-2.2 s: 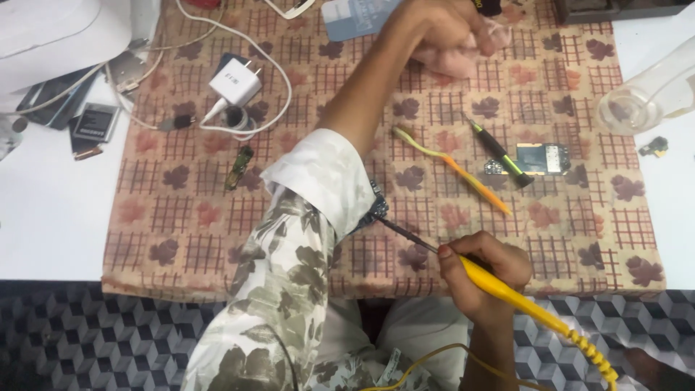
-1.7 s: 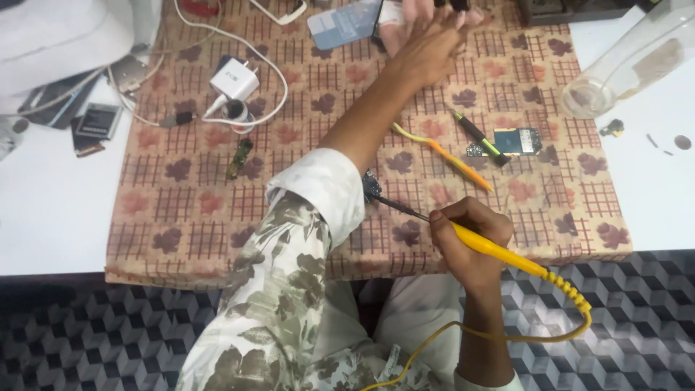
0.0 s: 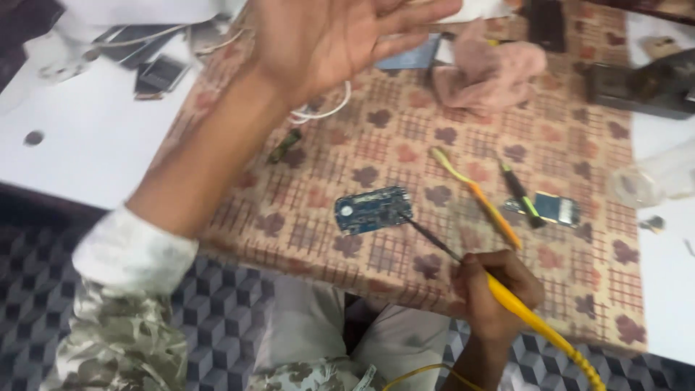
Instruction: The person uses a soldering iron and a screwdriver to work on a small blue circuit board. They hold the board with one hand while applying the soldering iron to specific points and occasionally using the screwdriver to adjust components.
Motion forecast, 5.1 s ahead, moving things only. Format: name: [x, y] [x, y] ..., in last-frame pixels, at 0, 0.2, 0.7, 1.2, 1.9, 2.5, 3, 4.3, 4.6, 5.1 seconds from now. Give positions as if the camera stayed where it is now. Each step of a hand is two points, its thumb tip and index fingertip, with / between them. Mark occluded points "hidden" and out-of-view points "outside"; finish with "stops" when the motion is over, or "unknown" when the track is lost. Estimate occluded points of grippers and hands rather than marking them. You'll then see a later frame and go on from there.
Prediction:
yellow soldering iron: [504, 295] [500, 296] [492, 280] [506, 275] [497, 281] [526, 297] [525, 294] [487, 266] [496, 268] [489, 273]
blue circuit board with round white part: [374, 210] [374, 210] [374, 210] [374, 210] [366, 263] [394, 215] [358, 114] [375, 206] stops
left hand: outside [229, 210]/[271, 214] [227, 339]/[220, 324] [291, 257]/[286, 251] [331, 229]/[335, 214] [359, 202]/[353, 203] [326, 136]/[320, 135] [348, 180]/[350, 175] [349, 179]/[349, 173] [352, 186]/[353, 175]
right hand: [474, 255]/[472, 264] [472, 260]/[471, 268] [458, 249]/[455, 259] [484, 242]/[474, 251] [472, 239]/[465, 252] [516, 256]/[504, 263] [512, 253]/[504, 262] [456, 251]/[456, 242] [462, 246]/[466, 251] [458, 251]/[461, 254]

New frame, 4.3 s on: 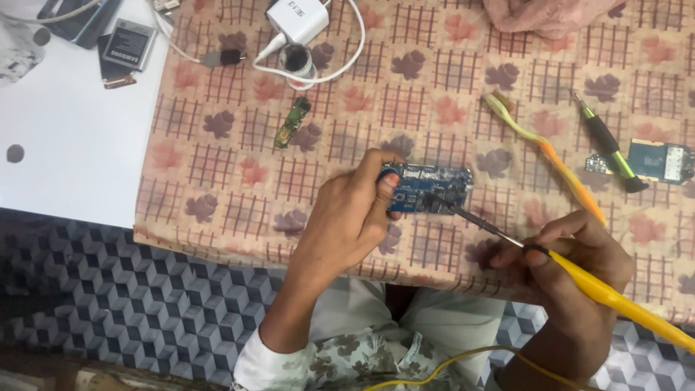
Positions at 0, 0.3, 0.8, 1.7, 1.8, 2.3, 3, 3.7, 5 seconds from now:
yellow soldering iron: [592, 286] [604, 287] [589, 287] [593, 293] [584, 288] [579, 287] [611, 302] [596, 308] [579, 312]
left hand: [394, 175]/[396, 164] [395, 173]/[393, 160] [399, 180]/[398, 163] [401, 183]/[400, 167] [399, 182]/[398, 165] [393, 182]/[395, 162] [395, 177]/[397, 163] [408, 183]/[407, 161] [410, 186]/[416, 160]
right hand: [543, 261]/[542, 245] [551, 252]/[554, 256] [543, 255]/[546, 257] [541, 255]/[544, 258] [534, 256]/[539, 256] [524, 253]/[532, 247] [560, 256]/[557, 259] [549, 255]/[548, 264] [541, 258]/[545, 263]

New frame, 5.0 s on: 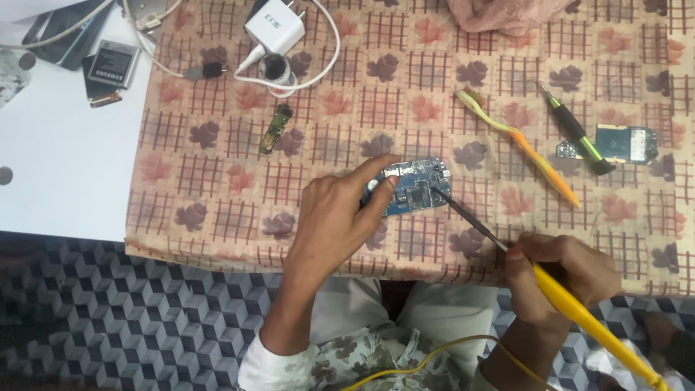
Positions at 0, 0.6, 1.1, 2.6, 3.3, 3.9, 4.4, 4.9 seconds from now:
yellow soldering iron: [557, 292] [564, 292] [569, 293] [566, 292] [576, 271] [560, 285] [551, 281] [555, 285]
blue circuit board with round white part: [407, 186] [406, 187] [404, 187] [406, 180] [402, 164] stops
left hand: [389, 183]/[394, 158] [389, 182]/[391, 156] [387, 182]/[388, 155] [394, 183]/[394, 149] [380, 183]/[371, 162] [374, 168]/[371, 183] [374, 170]/[375, 170] [374, 169]/[373, 168]
right hand: [518, 243]/[523, 247] [524, 247]/[527, 247] [526, 251]/[527, 257] [525, 248]/[526, 253] [526, 243]/[540, 237] [519, 245]/[532, 253] [514, 245]/[526, 248] [519, 245]/[525, 249]

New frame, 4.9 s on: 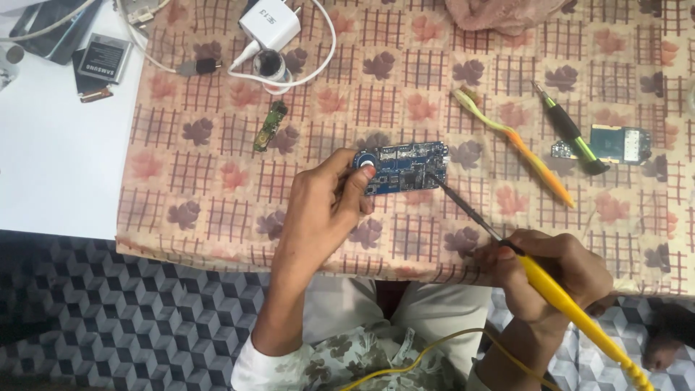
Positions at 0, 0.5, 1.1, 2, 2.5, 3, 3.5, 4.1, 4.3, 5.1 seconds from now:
yellow soldering iron: [546, 286] [549, 281] [557, 274] [546, 264] [546, 259] [546, 260] [549, 262] [553, 269] [549, 261] [551, 263]
blue circuit board with round white part: [401, 168] [401, 169] [395, 163] [404, 158] stops
right hand: [511, 246]/[517, 250] [510, 245]/[519, 245] [519, 237]/[526, 224] [512, 232]/[524, 219] [513, 225]/[528, 217] [515, 234]/[528, 228] [517, 232]/[526, 221] [516, 236]/[525, 226] stops

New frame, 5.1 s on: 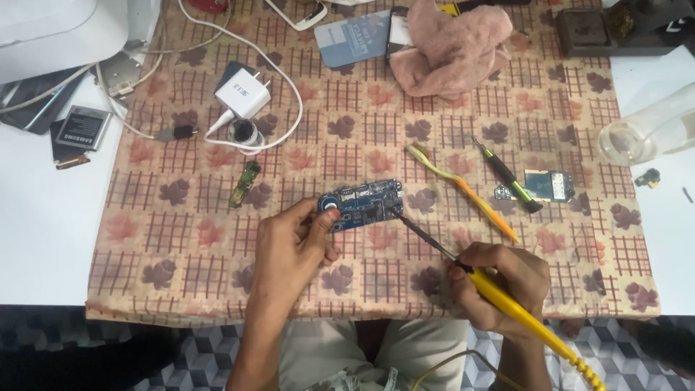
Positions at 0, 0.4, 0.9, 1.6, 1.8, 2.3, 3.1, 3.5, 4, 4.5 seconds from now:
right hand: [460, 267]/[471, 262] [454, 267]/[463, 262] [455, 267]/[463, 263] [457, 266]/[463, 265] [455, 268]/[463, 267] [453, 273]/[459, 267] [452, 271]/[458, 267] [456, 270]/[459, 266] stops

